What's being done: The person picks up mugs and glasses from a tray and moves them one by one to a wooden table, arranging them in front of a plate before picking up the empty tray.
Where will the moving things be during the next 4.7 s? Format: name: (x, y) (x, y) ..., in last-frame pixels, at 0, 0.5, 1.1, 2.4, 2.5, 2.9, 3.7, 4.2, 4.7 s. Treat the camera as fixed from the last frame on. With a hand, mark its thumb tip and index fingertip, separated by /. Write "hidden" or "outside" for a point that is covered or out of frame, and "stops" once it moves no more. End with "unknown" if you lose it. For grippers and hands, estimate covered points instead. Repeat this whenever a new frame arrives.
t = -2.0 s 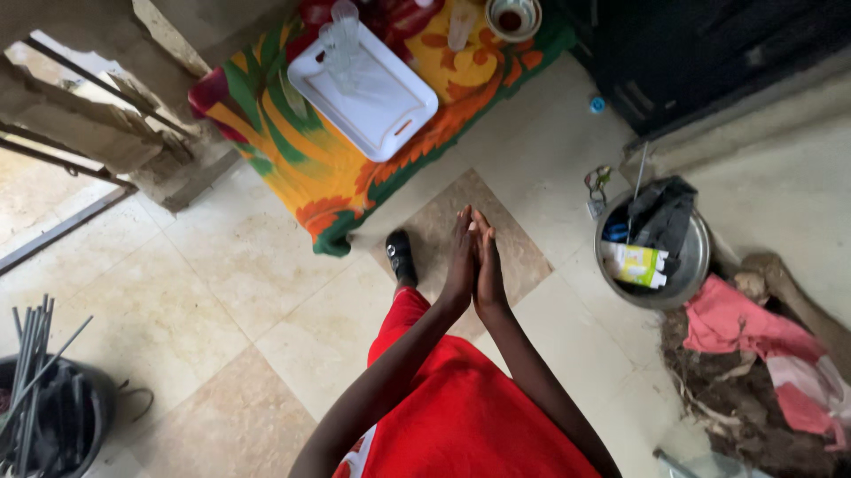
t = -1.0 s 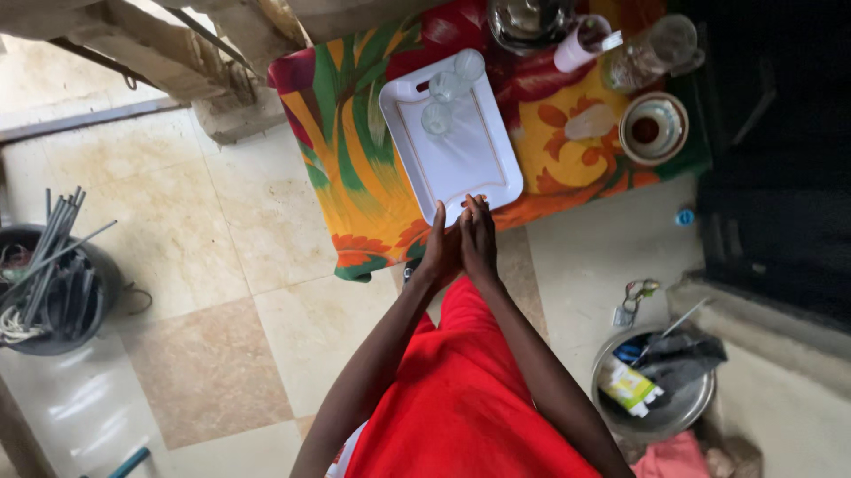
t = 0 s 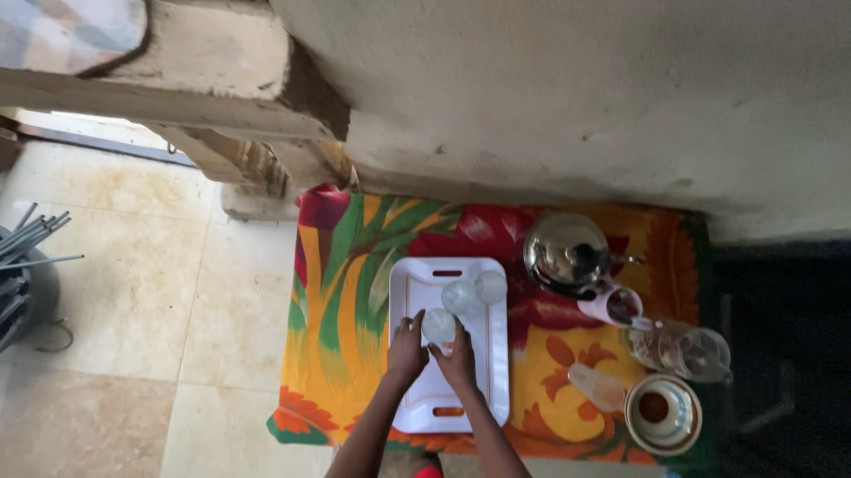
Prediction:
clear drinking glass: (439, 328) (437, 340) (421, 394) outside outside outside outside outside outside
left hand: (421, 350)/(421, 309) (423, 360)/(418, 327) (381, 388)/(397, 375) outside outside outside outside outside outside
right hand: (427, 347)/(453, 313) (426, 363)/(452, 330) (392, 456)/(427, 394) outside outside outside outside outside outside

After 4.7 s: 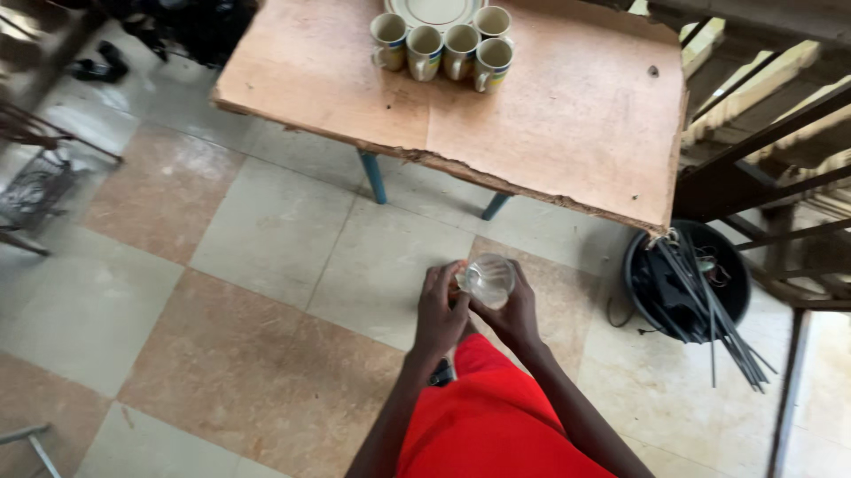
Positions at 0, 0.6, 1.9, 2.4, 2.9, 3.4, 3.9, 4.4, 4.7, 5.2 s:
clear drinking glass: (485, 279) (473, 164) (462, 93) (460, 80) (449, 60) (449, 60) hidden hidden hidden hidden
left hand: (459, 281)/(462, 262) (483, 177)/(456, 148) (466, 101)/(452, 90) (459, 87)/(453, 89) (455, 68)/(470, 75) (524, 104)/(550, 110) (600, 254)/(630, 280) (665, 372)/(683, 420) (657, 469)/outside outside
right hand: (467, 296)/(488, 265) (460, 173)/(474, 150) (451, 101)/(461, 102) (450, 89)/(462, 88) (498, 77)/(485, 75) (557, 117)/(556, 103) (608, 308)/(629, 291) (634, 436)/(671, 436) outside outside

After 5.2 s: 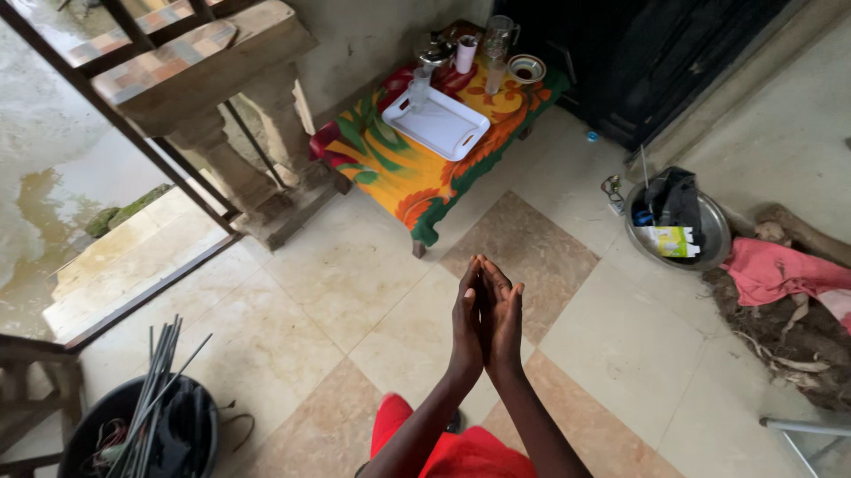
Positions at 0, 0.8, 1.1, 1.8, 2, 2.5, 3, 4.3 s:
left hand: (469, 293)/(475, 263) (497, 123)/(509, 115) (487, 71)/(497, 68) (461, 10)/outside (458, 5)/outside (444, 36)/(436, 35) (421, 55)/(404, 51) (394, 20)/(406, 35)
right hand: (523, 285)/(486, 260) (553, 107)/(523, 109) (539, 62)/(512, 65) outside outside (447, 18)/(441, 26) (415, 34)/(403, 15) (412, 31)/(398, 17)

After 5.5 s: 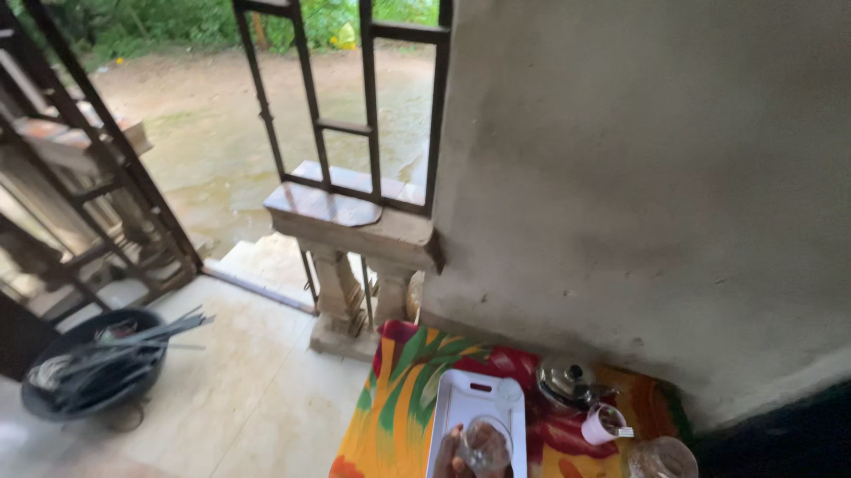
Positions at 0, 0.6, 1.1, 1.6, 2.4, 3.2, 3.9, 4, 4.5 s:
clear drinking glass: (484, 447) (382, 455) outside outside outside outside outside outside outside
left hand: (456, 412)/(484, 416) (340, 449)/(370, 437) outside outside outside outside outside outside outside
right hand: (477, 458)/(474, 427) (395, 473)/(381, 440) outside outside outside outside outside outside unknown

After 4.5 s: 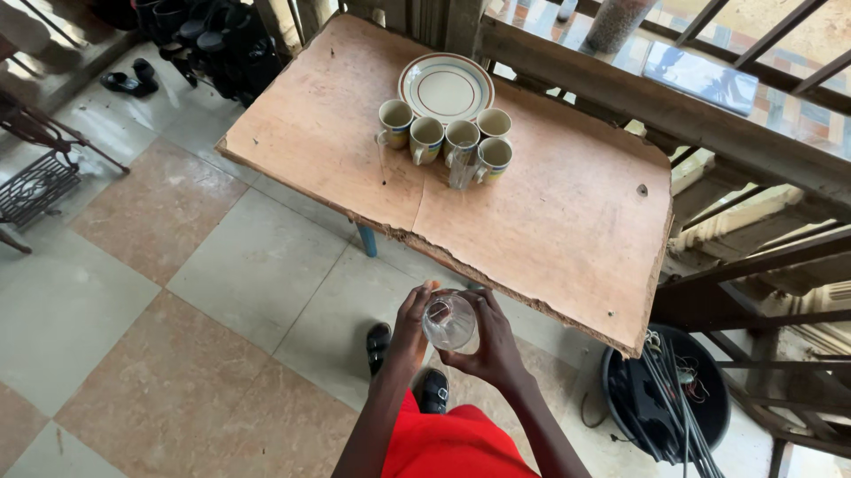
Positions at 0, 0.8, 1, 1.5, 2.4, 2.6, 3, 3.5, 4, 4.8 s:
clear drinking glass: (448, 320) (403, 184) (406, 178) (403, 174) (401, 157) (404, 156) (394, 124) stops
left hand: (424, 287)/(438, 285) (390, 205)/(399, 195) (401, 200)/(411, 196) (405, 204)/(391, 187) (400, 182)/(403, 177) (404, 185)/(407, 180) (403, 178)/(407, 191) (385, 152)/(397, 159) (389, 146)/(406, 153) (425, 285)/(455, 285)
right hand: (443, 348)/(457, 296) (389, 198)/(415, 171) (391, 189)/(419, 163) (397, 189)/(413, 174) (393, 181)/(403, 171) (395, 181)/(405, 172) (397, 185)/(402, 184) (393, 164)/(397, 161) (395, 150)/(399, 147) (421, 296)/(443, 283)

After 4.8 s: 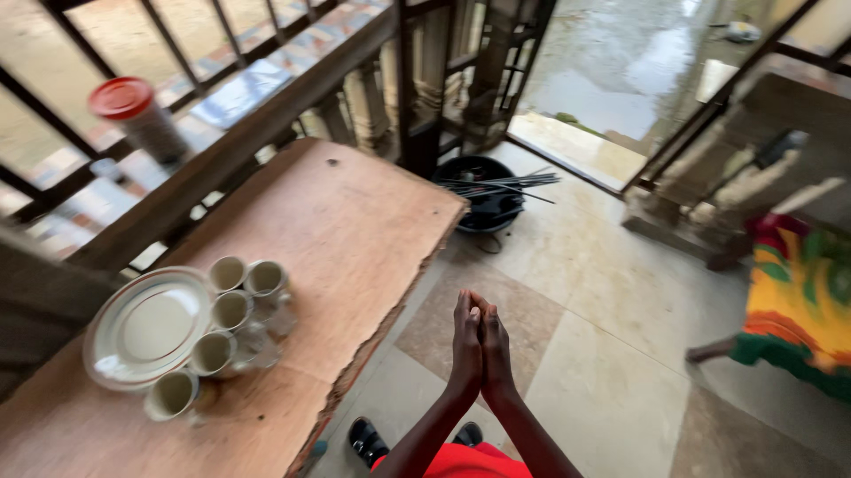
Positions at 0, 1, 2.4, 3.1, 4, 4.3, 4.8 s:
left hand: (472, 312)/(465, 290) (658, 317)/(663, 294) outside outside outside outside outside
right hand: (494, 309)/(471, 295) (677, 321)/(670, 301) outside outside outside outside outside

